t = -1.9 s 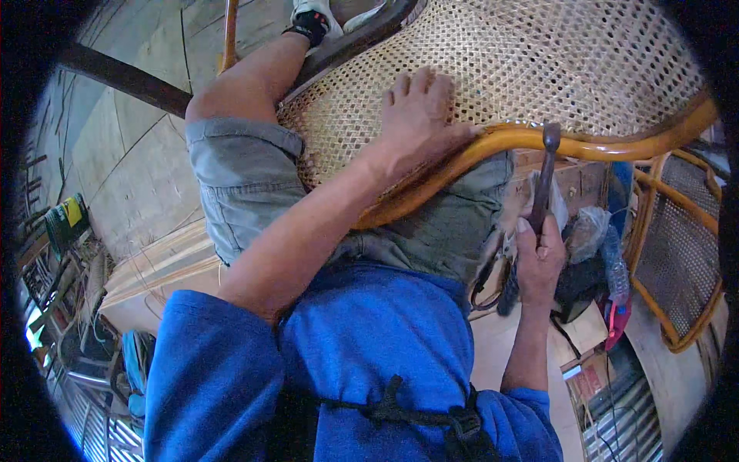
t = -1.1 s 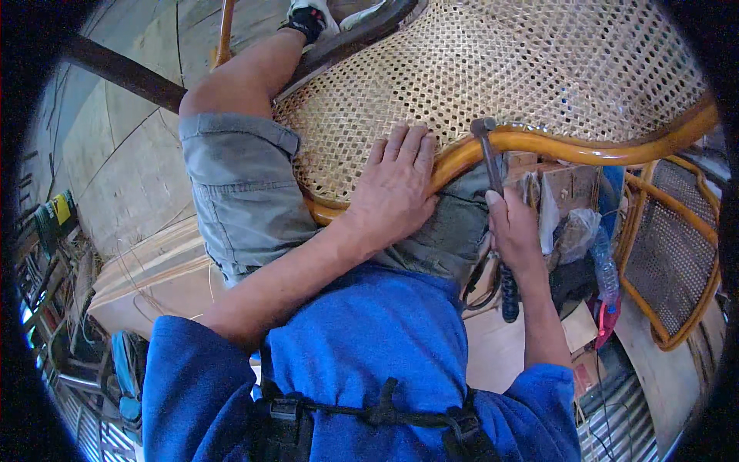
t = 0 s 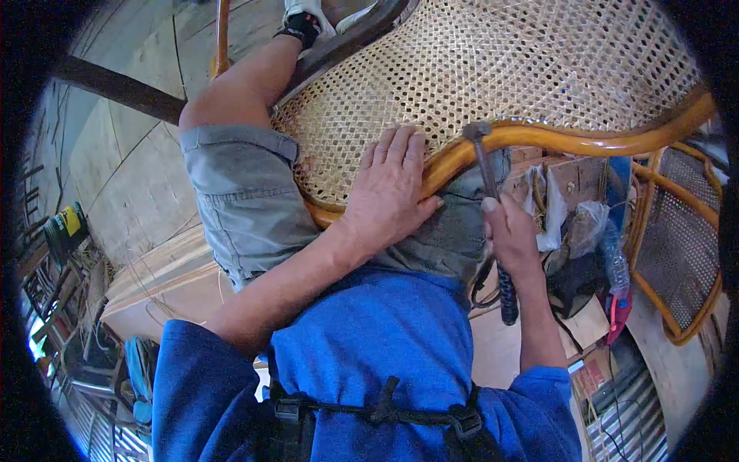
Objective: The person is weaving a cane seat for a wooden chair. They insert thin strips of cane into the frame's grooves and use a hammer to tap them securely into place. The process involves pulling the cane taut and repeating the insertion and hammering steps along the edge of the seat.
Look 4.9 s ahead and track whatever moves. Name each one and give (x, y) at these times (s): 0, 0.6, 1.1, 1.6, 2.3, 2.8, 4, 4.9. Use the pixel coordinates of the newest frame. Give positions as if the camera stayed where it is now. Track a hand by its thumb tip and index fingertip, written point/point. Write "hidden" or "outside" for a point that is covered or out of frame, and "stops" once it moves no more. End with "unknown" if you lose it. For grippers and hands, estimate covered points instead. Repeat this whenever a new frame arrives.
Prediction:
small hammer with dark handle: (492, 201) (505, 248) (505, 248) (505, 248) (505, 248) (505, 248) hidden hidden
metal cutting pliers with black handles: (483, 281) (483, 281) (483, 281) (483, 281) (483, 281) (496, 274) (514, 241) (520, 238)
right hand: (489, 200)/(494, 214) (516, 242)/(517, 236) (534, 215)/(541, 214) (549, 228)/(550, 222) (512, 215)/(512, 204) (504, 260)/(518, 250) (501, 219)/(502, 203) (498, 205)/(492, 197)

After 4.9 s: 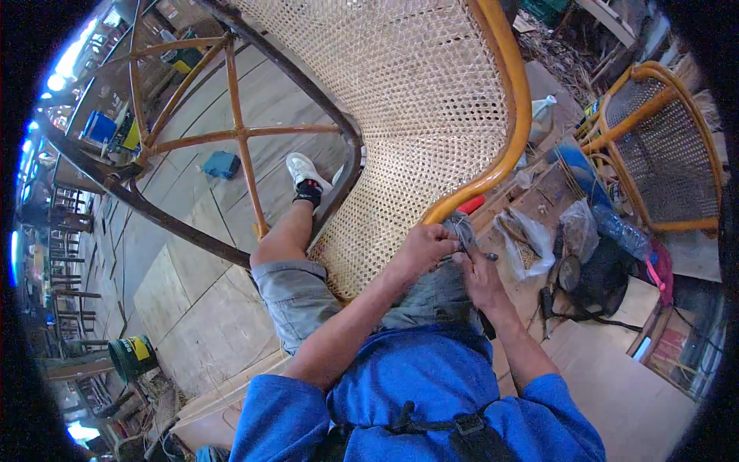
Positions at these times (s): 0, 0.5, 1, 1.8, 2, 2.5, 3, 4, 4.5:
left hand: (457, 244)/(454, 249) (455, 232)/(454, 237) (454, 226)/(455, 226) (438, 243)/(434, 236) (431, 244)/(427, 236) (423, 250)/(421, 245) (415, 261)/(414, 258) (434, 298)/(424, 298) (435, 294)/(424, 293)
right hand: (457, 253)/(461, 252) (490, 259)/(499, 255) (501, 298)/(510, 285) (452, 228)/(455, 219) (444, 226)/(444, 224) (438, 236)/(441, 228) (424, 241)/(427, 237) (436, 207)/(435, 203) (442, 200)/(439, 197)

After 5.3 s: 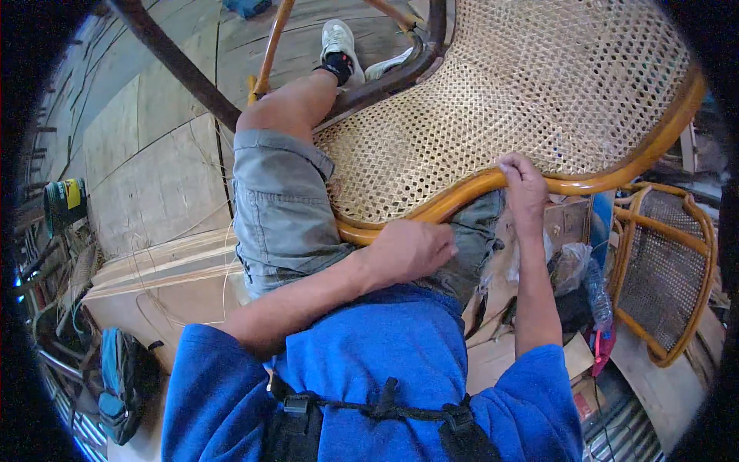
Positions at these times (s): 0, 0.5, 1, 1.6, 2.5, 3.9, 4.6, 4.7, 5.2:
left hand: (454, 252)/(437, 246) (487, 171)/(468, 158) (484, 122)/(476, 117) (392, 139)/(387, 142) (398, 142)/(393, 141) (407, 140)/(404, 140) stops
right hand: (504, 166)/(505, 162) (523, 203)/(524, 202) (503, 175)/(503, 168) (493, 173)/(493, 165) (489, 170)/(490, 161) (496, 171)/(492, 164) stops

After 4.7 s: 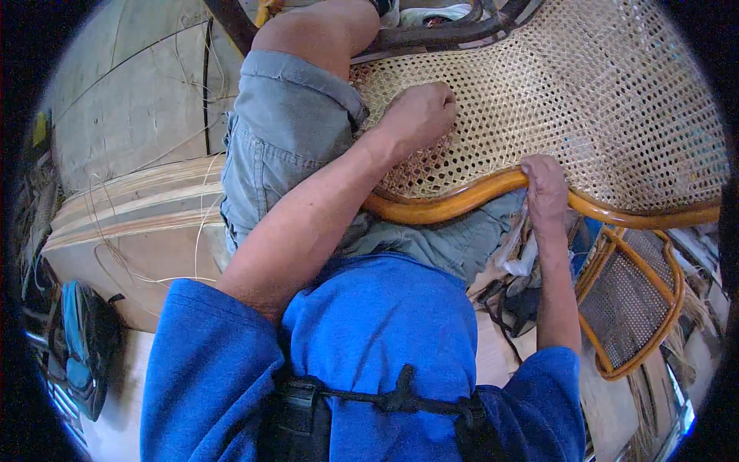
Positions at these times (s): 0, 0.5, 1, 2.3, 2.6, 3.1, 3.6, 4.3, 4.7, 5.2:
small hammer with dark handle: hidden hidden hidden (546, 261) (539, 243) (539, 237) (536, 237) (536, 239) (546, 243) (521, 228)
left hand: (454, 106)/(446, 107) (451, 107)/(446, 106) (466, 121)/(461, 113) (529, 168)/(533, 167) (535, 168)/(535, 166) (534, 165)/(533, 162) (535, 170)/(537, 165) (535, 168)/(536, 165) (520, 161)/(506, 147) (481, 214)/(494, 187)
right hand: (531, 171)/(526, 163) (525, 168)/(524, 160) (505, 247)/(510, 245) (528, 273)/(523, 267) (530, 254)/(529, 255) (530, 243)/(529, 243) (526, 242)/(523, 247) (520, 238)/(511, 242) (534, 246)/(532, 242) (508, 237)/(517, 228)

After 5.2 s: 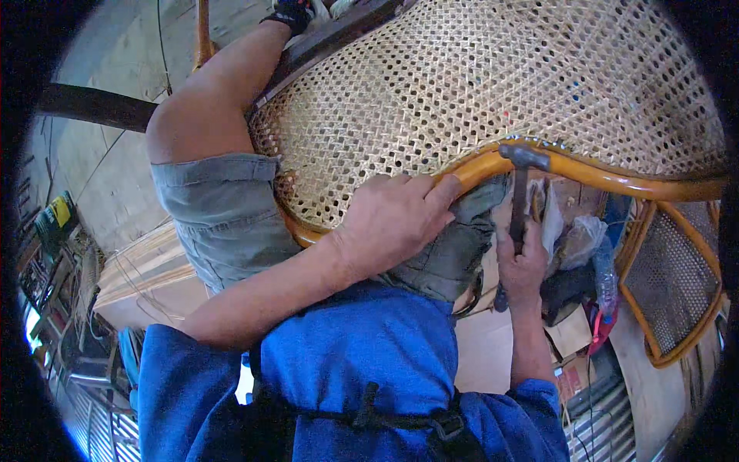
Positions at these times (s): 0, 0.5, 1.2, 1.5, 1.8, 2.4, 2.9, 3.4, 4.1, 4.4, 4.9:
small hammer with dark handle: (517, 219) (520, 217) (524, 220) (521, 243) (489, 258) hidden hidden hidden hidden hidden hidden
left hand: (444, 221)/(450, 186) (444, 220)/(448, 186) (444, 218)/(449, 185) (441, 214)/(450, 180) (438, 224)/(460, 201) (405, 172)/(484, 214) (457, 248)/(463, 246) (431, 249)/(439, 236) (433, 214)/(435, 192) (434, 210)/(436, 192) (436, 208)/(436, 192)
right hand: (501, 234)/(513, 220) (502, 229)/(511, 225) (503, 231)/(515, 220) (502, 250)/(511, 244) (480, 271)/(488, 266) (446, 243)/(455, 222) (483, 237)/(483, 223) (462, 240)/(455, 237) (521, 144)/(518, 134) (518, 144)/(514, 132) (512, 140)/(514, 126)

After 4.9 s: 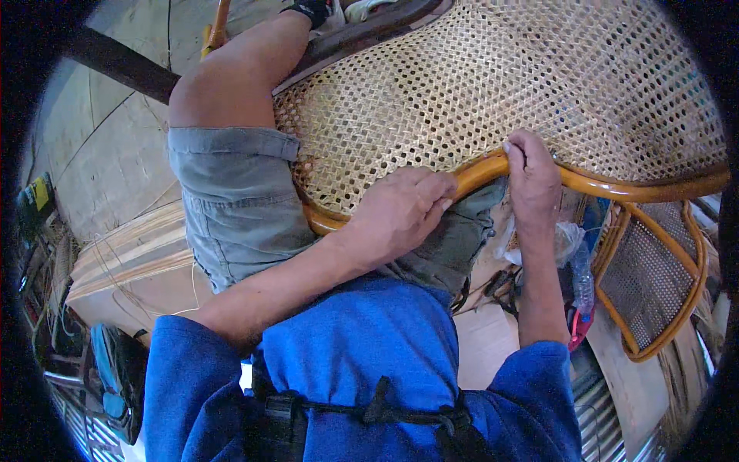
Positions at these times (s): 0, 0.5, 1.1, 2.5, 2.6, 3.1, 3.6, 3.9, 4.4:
small hammer with dark handle: hidden hidden hidden hidden hidden hidden (469, 257) (481, 260) (491, 256)
left hand: (447, 202)/(448, 188) (448, 204)/(450, 186) (452, 203)/(453, 186) (450, 200)/(450, 186) (449, 200)/(448, 186) (439, 198)/(444, 185) (509, 139)/(509, 126) (500, 141)/(508, 137) (509, 144)/(512, 141)
right hand: (511, 148)/(514, 137) (513, 150)/(512, 142) (517, 151)/(514, 138) (511, 155)/(514, 151) (507, 150)/(511, 146) (562, 191)/(565, 183) (463, 263)/(468, 264) (474, 265)/(478, 261) (485, 263)/(496, 257)

